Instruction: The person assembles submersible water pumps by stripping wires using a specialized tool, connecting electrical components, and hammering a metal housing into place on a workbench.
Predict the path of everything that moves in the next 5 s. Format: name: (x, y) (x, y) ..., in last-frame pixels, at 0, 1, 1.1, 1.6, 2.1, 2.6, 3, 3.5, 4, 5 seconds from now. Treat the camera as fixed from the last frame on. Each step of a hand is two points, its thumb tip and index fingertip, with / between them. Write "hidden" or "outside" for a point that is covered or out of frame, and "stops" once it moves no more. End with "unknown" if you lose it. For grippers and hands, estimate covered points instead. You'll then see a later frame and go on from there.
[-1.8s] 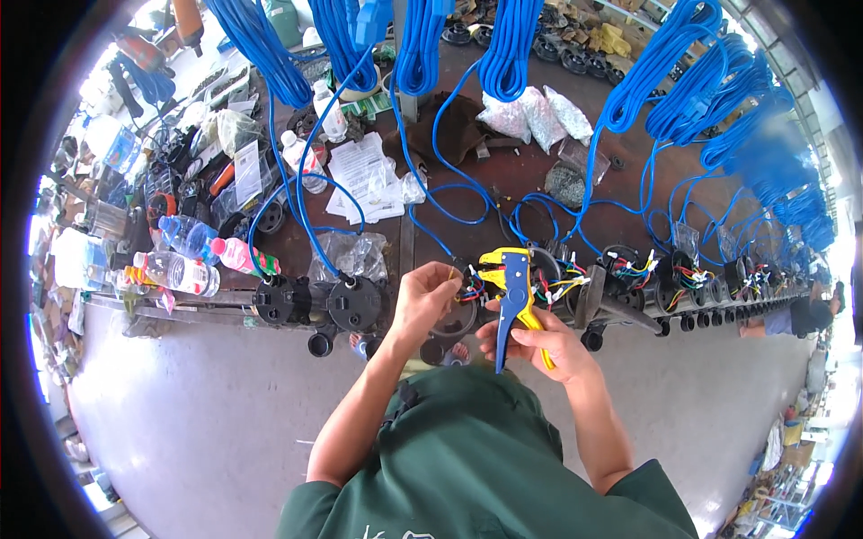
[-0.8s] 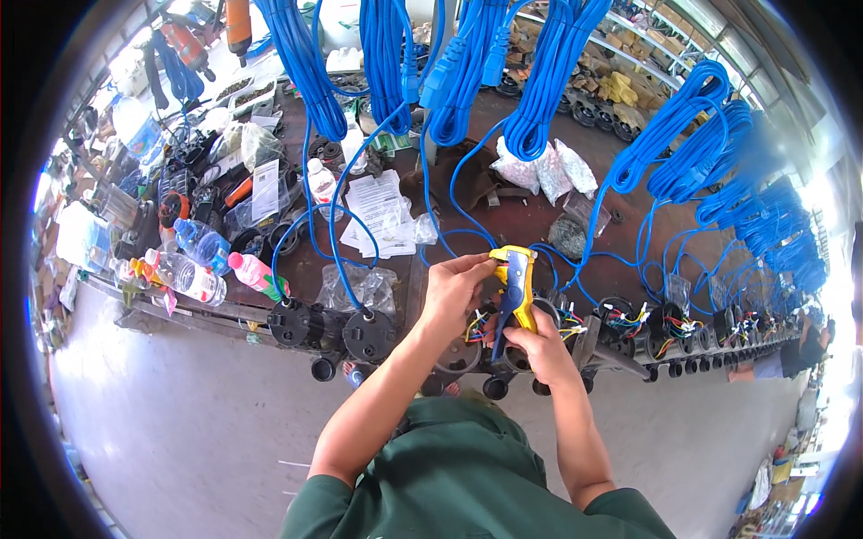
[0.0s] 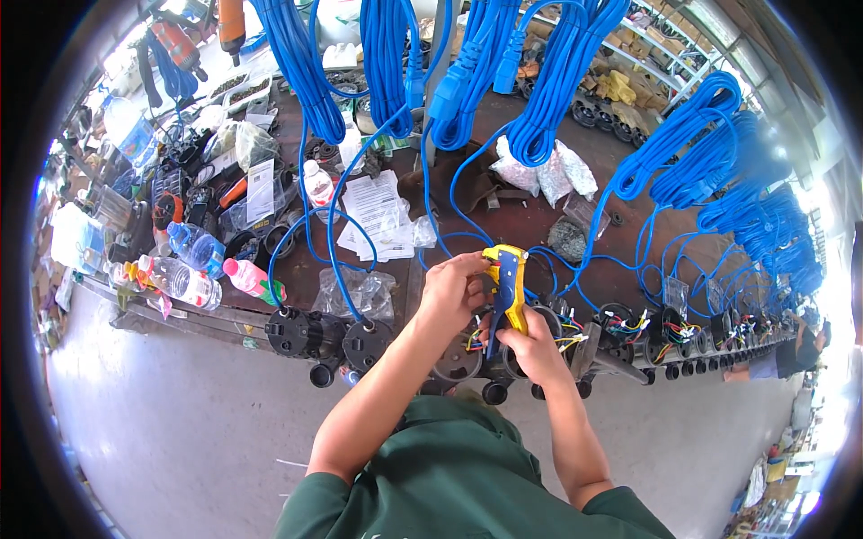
yellow and blue wire stripper: (508, 290) (508, 290) (508, 291) (512, 296) (533, 368) (515, 378) (515, 376) (512, 372) (562, 320) (482, 263)
left hand: (482, 260)/(485, 256) (475, 264)/(482, 258) (475, 266)/(482, 259) (464, 265)/(463, 258) (464, 345)/(461, 329) (470, 358)/(478, 345) (470, 357)/(478, 346) (469, 351)/(477, 343) (467, 330)/(468, 330) (451, 336)/(450, 335)
right hand: (501, 333)/(489, 312) (500, 329)/(491, 311) (500, 332)/(491, 312) (503, 334)/(495, 318) (528, 393)/(512, 372) (519, 405)/(490, 391) (510, 404)/(491, 395) (491, 396)/(485, 402) (545, 351)/(541, 327) (503, 320)/(496, 317)

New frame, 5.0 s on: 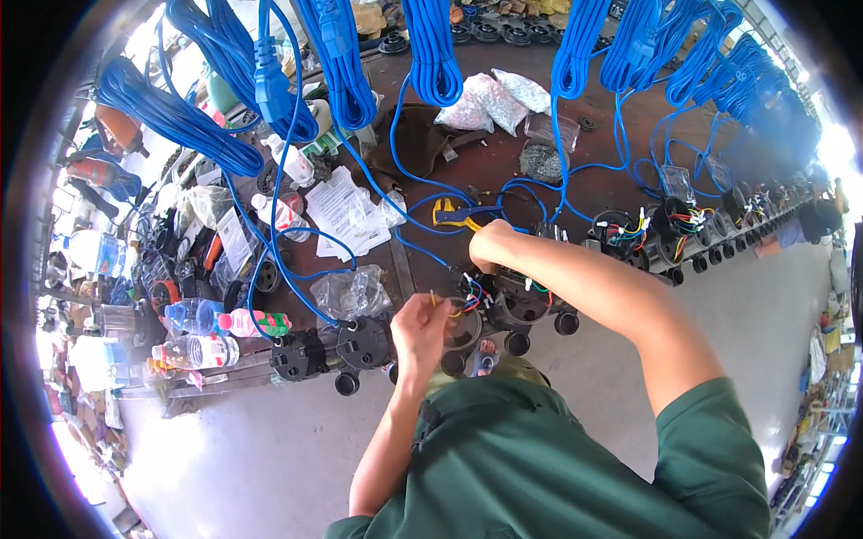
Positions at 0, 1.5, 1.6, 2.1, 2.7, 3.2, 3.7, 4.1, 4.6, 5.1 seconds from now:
black pump cap with colored wires: (475, 288) (428, 273) (428, 280) (438, 282) (442, 271) (465, 250) (461, 261) (448, 275) (453, 274) (457, 272)
left hand: (445, 303)/(444, 303) (454, 300)/(453, 299) (455, 303)/(452, 303) (437, 302)/(433, 299) (453, 295)/(451, 291) (450, 290)/(456, 298) (447, 295)/(461, 290) (453, 302)/(464, 305) (456, 305)/(464, 302) (461, 303)/(467, 309)
right hand: (500, 267)/(493, 266) (459, 284)/(466, 278) (460, 294)/(464, 289) (466, 285)/(471, 279) (470, 267)/(475, 263) (481, 211)/(489, 212) (489, 210)/(494, 215) (477, 280)/(482, 241) (482, 276)/(476, 253) (493, 278)/(495, 263)

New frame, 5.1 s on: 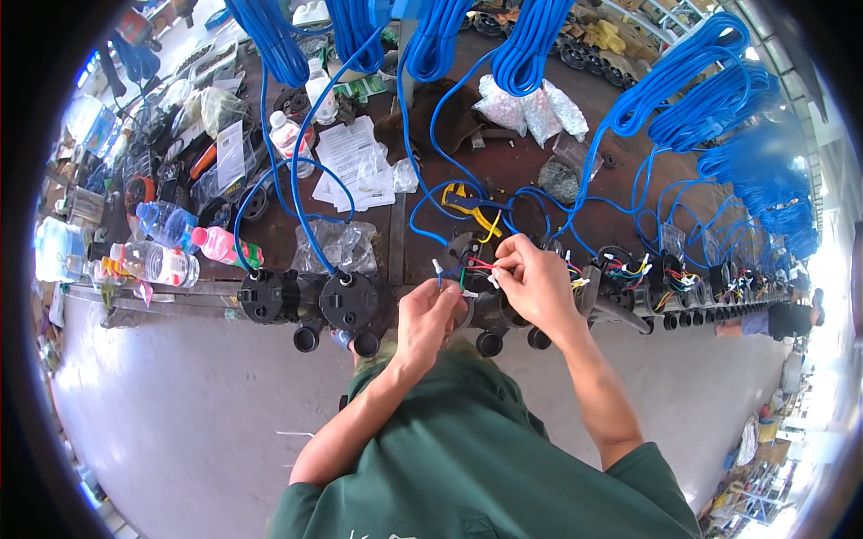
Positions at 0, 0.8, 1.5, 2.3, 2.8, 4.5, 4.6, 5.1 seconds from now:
black-handled pliers: hidden hidden hidden hidden hidden (563, 251) (537, 292) (500, 301)
black pump cap with colored wires: (471, 256) (463, 241) (490, 228) (489, 255) (490, 284) (469, 261) (469, 264) (461, 284)
left hand: (459, 288)/(463, 296) (490, 295)/(466, 325) (489, 224)/(500, 208) (485, 254)/(478, 255) (488, 277)/(478, 282) (466, 241)/(474, 238) (468, 240)/(475, 237) (467, 256)/(480, 247)
right hand: (498, 273)/(504, 258) (468, 202)/(474, 197) (478, 176)/(502, 154) (501, 252)/(504, 241) (498, 287)/(513, 279) (590, 280)/(540, 233) (549, 324)/(502, 292) (504, 310)/(475, 304)

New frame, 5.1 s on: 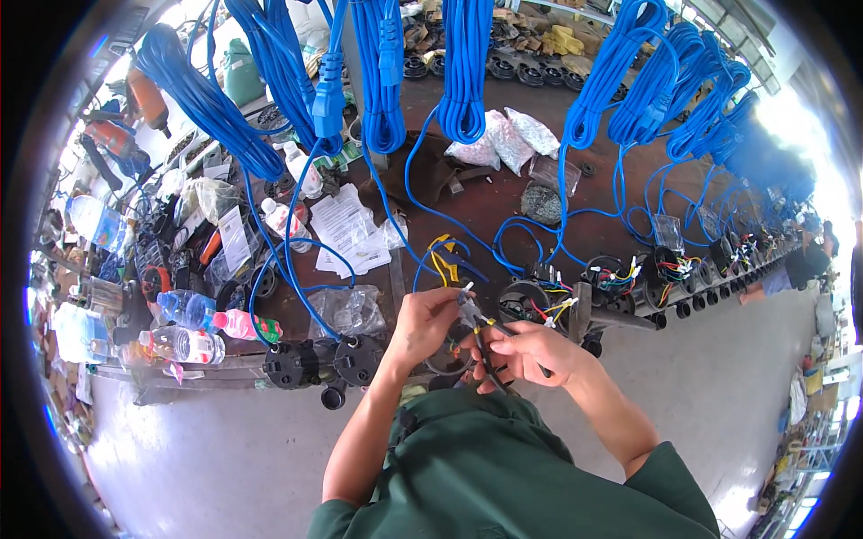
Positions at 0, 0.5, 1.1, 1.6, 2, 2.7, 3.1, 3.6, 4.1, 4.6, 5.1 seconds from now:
yellow and blue wire stripper: (450, 257) (450, 257) (450, 257) (450, 257) (450, 257) (450, 257) (450, 257) (450, 257) (450, 257) (450, 257) (418, 230)
black-handled pliers: (489, 337) (506, 324) (500, 314) (497, 310) (491, 300) (518, 225) (450, 255) (443, 263) (449, 255) (507, 225) (509, 235)
black pump cap with colored wires: (456, 327) (460, 319) (460, 322) (458, 319) (457, 314) (425, 302) (437, 298) (431, 295) (440, 296) (457, 304) (456, 300)
left hand: (456, 301)/(466, 291) (497, 324)/(462, 316) (482, 305)/(437, 319) (479, 299)/(442, 314) (472, 289)/(435, 308) (440, 285)/(421, 305) (423, 287)/(431, 290) (400, 295)/(401, 296) (477, 332)/(475, 321) (466, 350)/(471, 345) (473, 351)/(479, 345)
right hand: (493, 345)/(468, 343) (517, 318)/(493, 328) (517, 314)/(492, 323) (515, 313)/(488, 317) (508, 307)/(481, 310) (516, 263)/(512, 237) (445, 300)/(458, 277) (445, 292)/(457, 277) (448, 280)/(458, 272) (500, 238)/(518, 223) (483, 267)/(486, 256)

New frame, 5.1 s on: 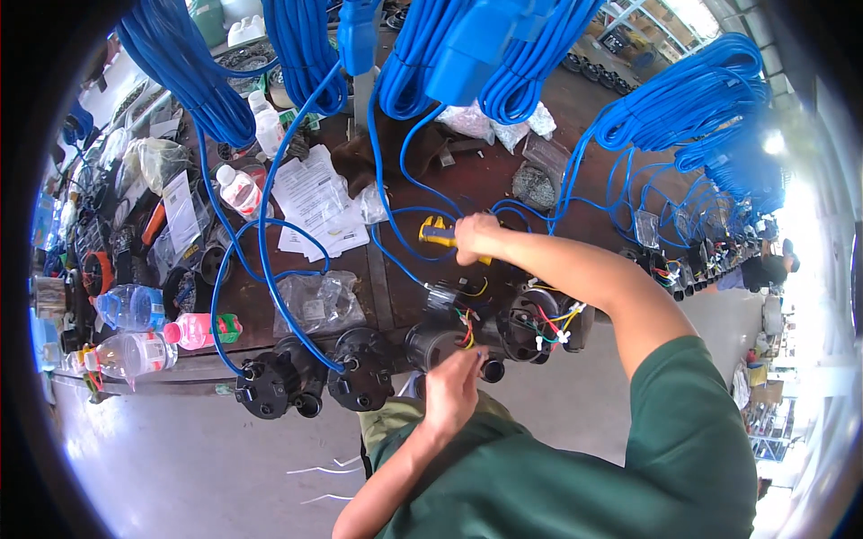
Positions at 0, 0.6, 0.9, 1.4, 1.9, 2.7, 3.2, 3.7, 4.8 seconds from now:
yellow and blue wire stripper: (449, 236) (571, 391) (563, 395) (558, 396) (561, 394) (587, 271) (554, 262) (634, 386) (548, 406)
black-handled pliers: (501, 220) (507, 236) stops
left hand: (476, 358)/(482, 350) (480, 355)/(488, 348) (476, 363)/(483, 353) (479, 360)/(485, 352) (480, 352)/(486, 347) (469, 307)/(458, 284) (455, 318)/(455, 316) (475, 341)/(478, 337) (478, 350)/(481, 345)
right hand: (467, 250)/(470, 238) (545, 420)/(520, 406) (531, 419)/(503, 406) (524, 408)/(506, 405) (516, 397)/(508, 407) (517, 235)/(525, 230) (502, 241)/(519, 230) (583, 380)/(556, 348) (523, 392)/(511, 390)

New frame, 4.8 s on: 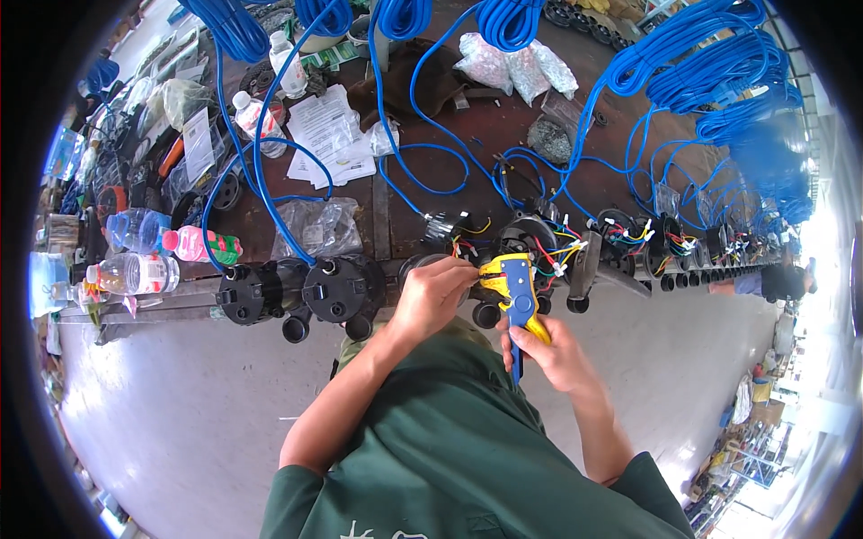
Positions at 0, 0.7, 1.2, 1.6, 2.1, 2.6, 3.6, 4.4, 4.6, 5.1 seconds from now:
yellow and blue wire stripper: (519, 303) (550, 259) (515, 278) (514, 278) (510, 274) (525, 317) (517, 317) (572, 247) (564, 171) (504, 118)
left hand: (470, 281)/(474, 275) (470, 263)/(471, 258) (462, 259)/(465, 256) (460, 257)/(463, 254) (466, 259)/(469, 250) (478, 296)/(482, 282) (477, 296)/(480, 283) (466, 251)/(467, 248) stops
right hand: (512, 330)/(501, 330) (551, 301)/(531, 275) (525, 326)/(500, 298) (511, 314)/(499, 308) (512, 314)/(494, 297) (532, 359)/(505, 340) (504, 351)/(494, 359) (560, 295)/(548, 267) (556, 216)/(558, 195) (479, 250)/(481, 248)

